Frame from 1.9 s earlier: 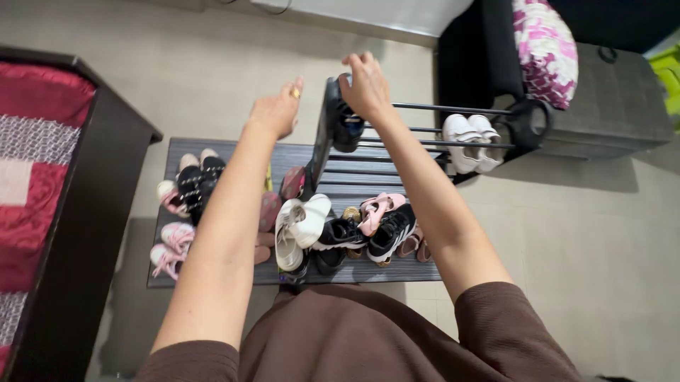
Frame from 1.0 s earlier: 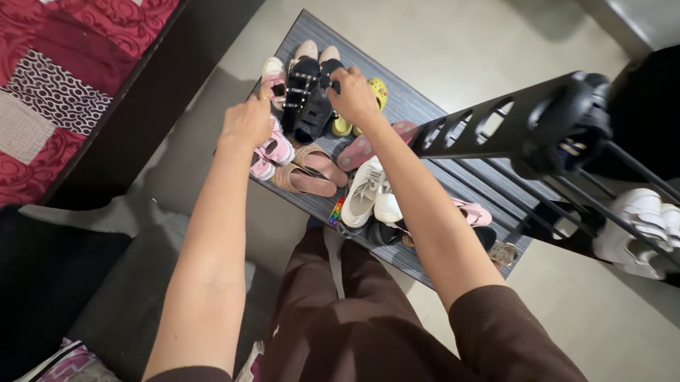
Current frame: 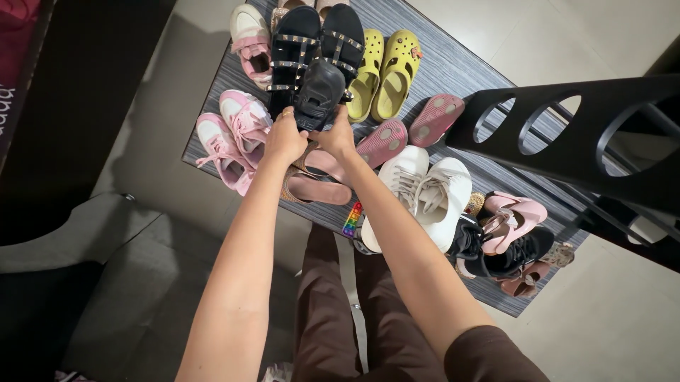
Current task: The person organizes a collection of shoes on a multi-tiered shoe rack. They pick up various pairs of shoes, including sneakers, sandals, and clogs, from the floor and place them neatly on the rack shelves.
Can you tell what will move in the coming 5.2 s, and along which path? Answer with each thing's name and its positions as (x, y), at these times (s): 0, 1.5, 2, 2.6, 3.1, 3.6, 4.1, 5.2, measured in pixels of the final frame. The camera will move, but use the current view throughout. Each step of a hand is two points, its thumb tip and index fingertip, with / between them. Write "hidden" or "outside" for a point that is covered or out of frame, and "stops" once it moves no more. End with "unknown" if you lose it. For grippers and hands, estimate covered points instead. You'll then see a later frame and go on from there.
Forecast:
black leather strap shoe: (319, 95) outside outside outside outside outside outside outside
left hand: (305, 132)/(289, 105) outside outside unknown

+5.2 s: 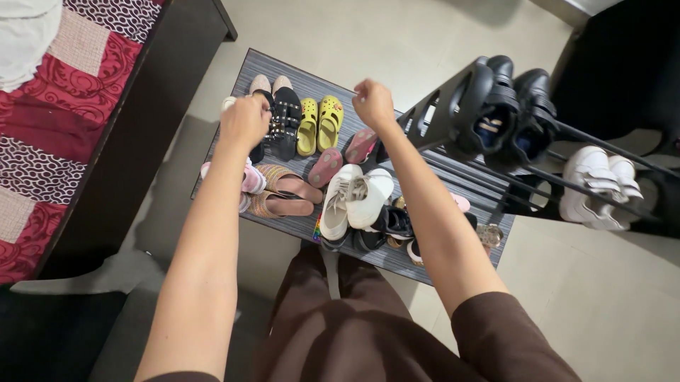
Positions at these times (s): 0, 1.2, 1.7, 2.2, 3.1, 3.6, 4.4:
yellow clog: (329, 123) (343, 129) (325, 134) (340, 104) outside (577, 170) (552, 163)
left hand: (267, 113)/(266, 107) (276, 145)/(275, 139) (285, 147)/(283, 141) (293, 118)/(289, 108) (531, 64)/(542, 41) (518, 172)/(526, 153) (487, 186)/(501, 168)
right hand: (357, 98)/(358, 91) (323, 149)/(324, 143) (325, 143)/(323, 139) (352, 113)/(348, 103) outside (600, 189)/(611, 163) (554, 181)/(568, 162)

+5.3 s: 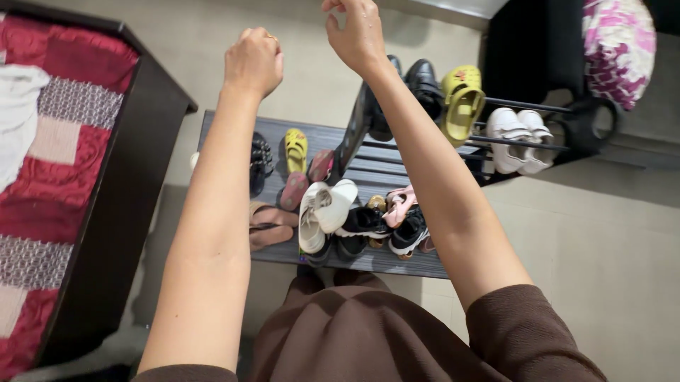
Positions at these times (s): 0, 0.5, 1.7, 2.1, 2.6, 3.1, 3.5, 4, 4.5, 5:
yellow clog: (461, 104) (461, 104) (461, 104) (461, 104) (461, 104) (461, 104) (461, 104) (461, 104) (450, 112) (449, 106)
yellow clog: (295, 151) (295, 151) (286, 146) (273, 129) (276, 82) outside (515, 40) (512, 117) (484, 119) (484, 112)
left hand: (279, 56)/(276, 55) (238, 133)/(233, 129) (257, 176)/(254, 168) (251, 151)/(249, 149) (247, 92)/(248, 93) outside (435, 10)/(432, 10) (456, 95)/(453, 91) (439, 120)/(446, 99) (434, 114)/(447, 90)
right hand: (332, 16)/(330, 5) (293, 110)/(291, 105) (298, 159)/(291, 150) (289, 137)/(282, 130) (298, 87)/(283, 69) (400, 8)/outside (551, 45)/(553, 14) (532, 126)/(530, 107) (498, 130)/(492, 114) (494, 123)/(488, 107)

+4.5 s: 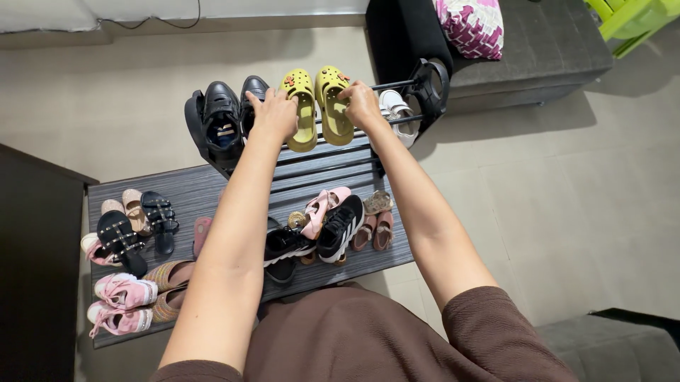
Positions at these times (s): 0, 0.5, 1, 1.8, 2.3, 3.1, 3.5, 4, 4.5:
yellow clog: (300, 109) (299, 105) (302, 106) (317, 121) stops
yellow clog: (334, 105) (332, 99) (333, 101) (346, 116) stops
small pink clog: (202, 236) (202, 236) (202, 236) (202, 236) (202, 236) (202, 236) (207, 237) (193, 226) (118, 181)
left hand: (294, 120)/(294, 99) (291, 116)/(292, 92) (302, 115)/(294, 104) (100, 124)/(98, 124) (92, 207)/(88, 207) (177, 249)/(174, 247) (187, 251)/(185, 248) (176, 248)/(174, 246) (137, 216)/(133, 210)
right hand: (350, 111)/(340, 99) (345, 106)/(334, 94) (339, 89)/(340, 87) (154, 69)/(154, 63) (141, 162)/(136, 155) (237, 216)/(244, 205) (231, 238)/(231, 219) (211, 234)/(220, 219) (130, 173)/(158, 165)

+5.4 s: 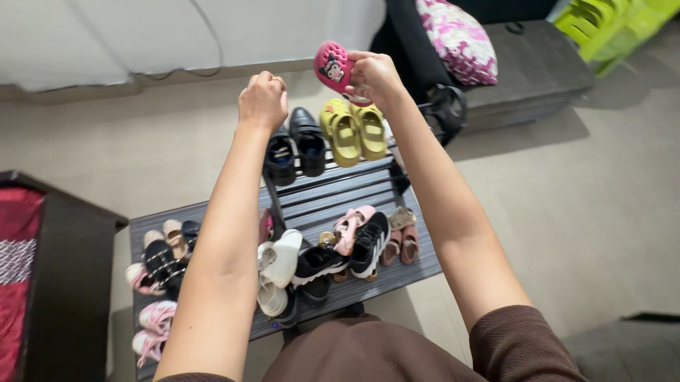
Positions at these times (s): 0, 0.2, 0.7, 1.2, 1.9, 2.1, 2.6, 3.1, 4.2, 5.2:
small pink clog: (340, 72) (393, 81) (404, 112) (392, 112) (393, 111) (394, 111) (396, 120) stops
small pink clog: (266, 226) (266, 226) (266, 226) (266, 226) (266, 226) (266, 226) (266, 226) (266, 226) (272, 223) (219, 202)
left hand: (285, 94)/(283, 90) (326, 100)/(322, 95) (350, 112)/(348, 108) (346, 112)/(345, 108) (344, 117)/(344, 113) (341, 117)/(340, 112) (260, 115)/(259, 115) (184, 168)/(182, 169) (223, 251)/(221, 248) (215, 223)/(214, 230)
right hand: (356, 70)/(346, 56) (404, 79)/(397, 64) (412, 113)/(408, 102) (397, 113)/(395, 101) (400, 110)/(399, 98) (399, 99)/(405, 93) (292, 89)/(291, 85) (207, 154)/(205, 148) (271, 236)/(287, 215) (225, 217)/(233, 198)

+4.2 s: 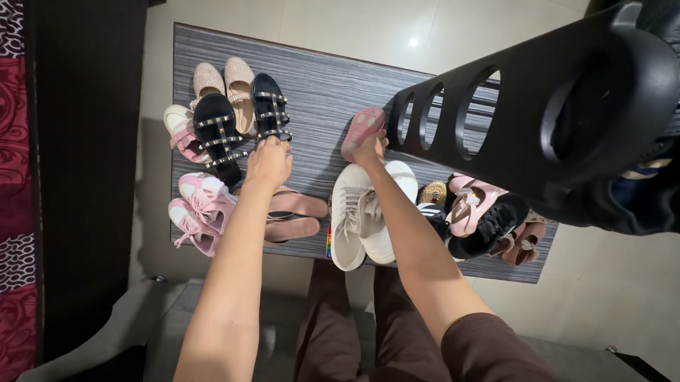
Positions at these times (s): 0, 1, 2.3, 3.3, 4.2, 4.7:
small pink clog: (363, 133) (328, 105) outside outside outside outside
left hand: (291, 158)/(289, 150) (308, 143)/(298, 144) outside outside outside (558, 261)/(576, 221)
right hand: (353, 149)/(386, 131) (324, 130)/(350, 101) outside outside outside outside

